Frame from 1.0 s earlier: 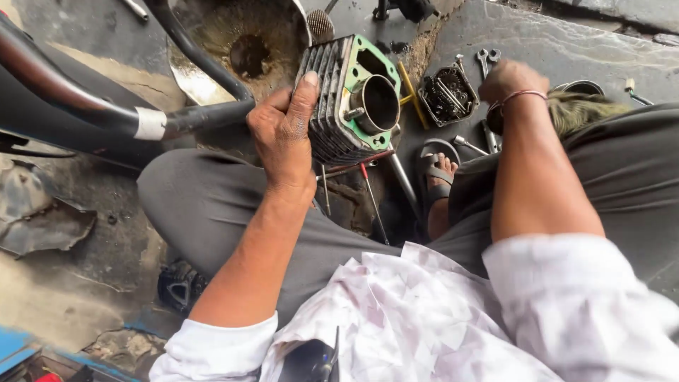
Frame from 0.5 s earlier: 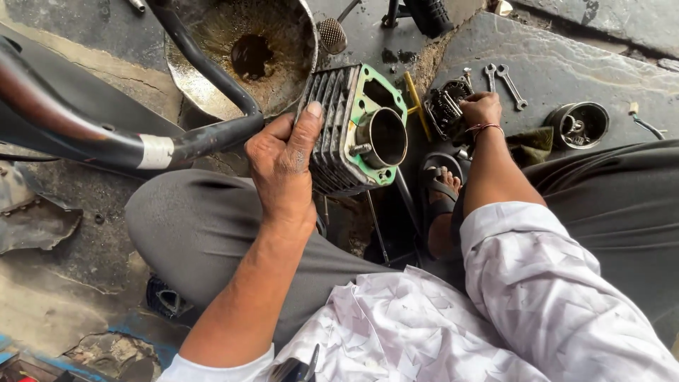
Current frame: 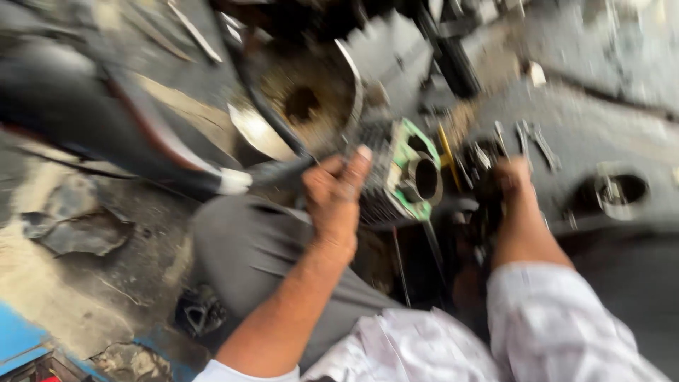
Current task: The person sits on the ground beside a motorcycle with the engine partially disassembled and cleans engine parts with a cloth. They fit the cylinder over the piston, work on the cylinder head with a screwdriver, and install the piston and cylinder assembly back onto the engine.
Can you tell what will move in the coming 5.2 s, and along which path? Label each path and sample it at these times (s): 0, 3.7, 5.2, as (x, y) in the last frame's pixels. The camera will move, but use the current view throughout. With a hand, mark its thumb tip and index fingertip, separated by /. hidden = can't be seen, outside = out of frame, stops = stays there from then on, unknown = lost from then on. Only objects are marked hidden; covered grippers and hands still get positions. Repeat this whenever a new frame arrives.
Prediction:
finned engine cylinder block with green gasket: (397, 173) (365, 178) (388, 131)
dirty olive-green cloth: (488, 196) (425, 221) (425, 221)
left hand: (365, 153)/(359, 184) (344, 152)/(350, 174) (336, 134)/(358, 165)

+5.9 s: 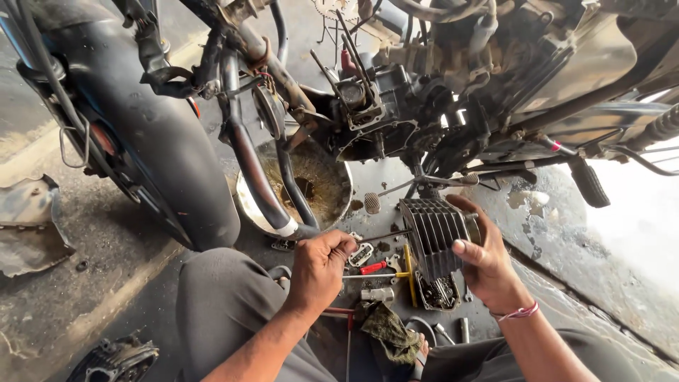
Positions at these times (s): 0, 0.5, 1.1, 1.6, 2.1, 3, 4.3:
finned engine cylinder block with green gasket: (438, 238) (406, 251) (410, 264) (397, 262) (406, 237) (426, 200) (426, 202)
long thin metal rod tool: (384, 236) (459, 239) (457, 240) (461, 261) (467, 238) (475, 211) (470, 216)
left hand: (353, 241)/(353, 245) (368, 257)/(374, 252) (380, 259)/(375, 243) (367, 242)/(372, 248) (376, 221)/(384, 225) (403, 179)/(402, 195) (405, 178)/(410, 194)
right hand: (457, 246)/(449, 200) (418, 277)/(425, 216) (441, 265)/(416, 231) (403, 281)/(420, 233) (412, 254)/(444, 225) (520, 223)/(507, 218) (490, 219)/(490, 231)

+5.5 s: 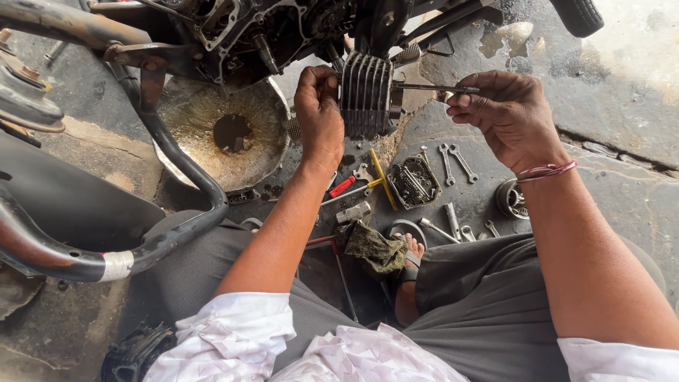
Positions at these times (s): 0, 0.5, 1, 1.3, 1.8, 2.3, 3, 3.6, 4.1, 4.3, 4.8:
finned engine cylinder block with green gasket: (368, 95) (369, 109) (373, 107) (380, 103) (377, 90) (385, 81) (377, 89) (376, 89) (381, 96) (380, 101) (380, 90)
long thin metal rod tool: (435, 88) (430, 99) (446, 87) (440, 86) (434, 76) (445, 75) (432, 78) (427, 79) (434, 96) (433, 100) (434, 80)
left hand: (333, 80)/(340, 79) (341, 90)/(344, 97) (347, 90)/(353, 87) (347, 93)/(357, 101) (339, 71)/(354, 74) (354, 69)/(347, 45) (347, 65)/(350, 67) (343, 69)/(353, 73) (340, 86)/(346, 81) (344, 77)/(353, 79) (342, 71)/(349, 80)
right hand: (465, 96)/(464, 84) (458, 101)/(456, 101) (467, 99)/(490, 112) (463, 95)/(469, 94) (462, 71)/(467, 86) (458, 70)/(465, 93) (459, 82)/(455, 88) (455, 76)/(464, 84) (460, 91)/(465, 98) (458, 99)/(467, 114) (457, 89)/(460, 79)

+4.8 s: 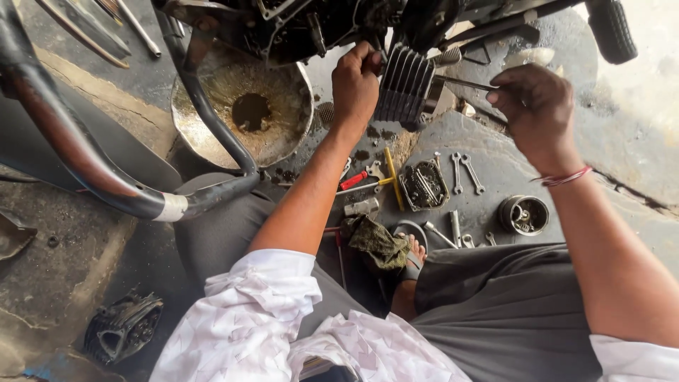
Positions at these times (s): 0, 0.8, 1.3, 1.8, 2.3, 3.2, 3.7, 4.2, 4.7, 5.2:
long thin metal rod tool: (466, 84) (463, 84) (462, 88) (460, 89) (456, 93) (454, 91) (458, 89) (457, 85) (456, 86) (452, 95)
left hand: (372, 61)/(378, 71) (372, 62)/(379, 65) (374, 64)/(382, 68) (374, 62)/(381, 67) (369, 68)/(376, 67) (372, 54)/(377, 69) (371, 51)/(378, 70) (372, 45)/(378, 70) (370, 48)/(378, 69) (370, 50)/(380, 63)
right hand: (487, 96)/(492, 86) (490, 96)/(496, 92) (486, 99)/(492, 100) (493, 91)/(499, 106) (479, 104)/(490, 113) (479, 102)/(483, 105) (493, 90)/(489, 123) (493, 91)/(482, 117) (494, 90)/(486, 109) (484, 105)/(474, 127)

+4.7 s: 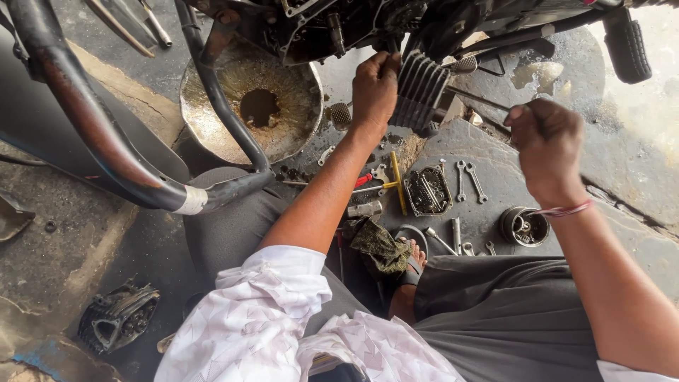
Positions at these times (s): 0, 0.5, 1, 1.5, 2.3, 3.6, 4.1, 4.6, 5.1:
finned engine cylinder block with green gasket: (422, 92) (420, 95) (420, 94) (417, 96) (419, 100) stops
long thin metal rod tool: (480, 100) (475, 109) (481, 110) (471, 105) (472, 107) (468, 118) (467, 110) (466, 124) (471, 106)
left hand: (396, 55)/(402, 77) (396, 58)/(405, 71) (394, 56)/(405, 67) (386, 61)/(390, 78) (389, 61)/(396, 81) (391, 62)/(398, 83) (391, 65)/(400, 82) (388, 64)/(395, 83) (391, 69)/(401, 82)
right hand: (517, 107)/(508, 125) (506, 121)/(494, 141) (508, 118)/(497, 136) (497, 125)/(495, 130) (502, 121)/(493, 129) (499, 122)/(486, 147) (502, 118)/(502, 127) (484, 141)/(485, 157) (507, 115)/(506, 124)

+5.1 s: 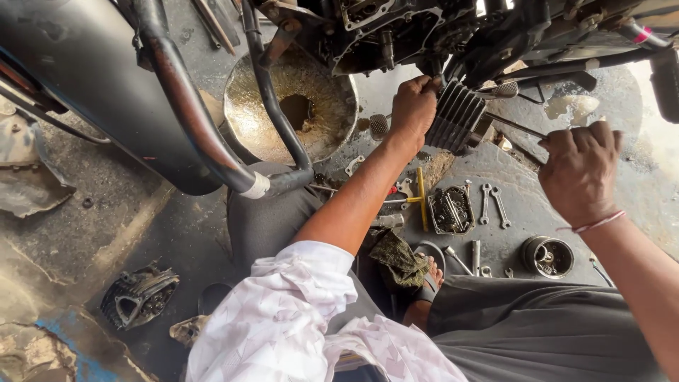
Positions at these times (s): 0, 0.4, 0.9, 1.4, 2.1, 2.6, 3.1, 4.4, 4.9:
finned engine cylinder block with green gasket: (457, 118) (458, 118) (468, 117) (566, 166) (542, 160) (535, 160) stops
dirty olive-green cloth: (398, 259) (398, 259) (398, 259) (398, 259) (398, 259) (398, 259) (529, 193) (454, 230) (415, 192)
long thin metal rod tool: (515, 125) (518, 125) (569, 166) (610, 198) (572, 187) (550, 190) hidden (547, 253) (547, 253)
left hand: (437, 82)/(445, 95) (443, 75)/(437, 94) (467, 89)/(459, 84) (595, 163)/(545, 109) (544, 167)/(522, 141) (415, 240)/(425, 236) (517, 219)/(494, 202) (456, 246)/(456, 185) (397, 163)/(390, 152)
right hand: (551, 137)/(549, 147) (541, 138)/(541, 136) (555, 129)/(552, 131) (647, 188)/(641, 198) (587, 197)/(575, 201) (540, 205)/(533, 208) (611, 197)/(611, 151) (462, 230)/(445, 198) (449, 206)/(448, 205)

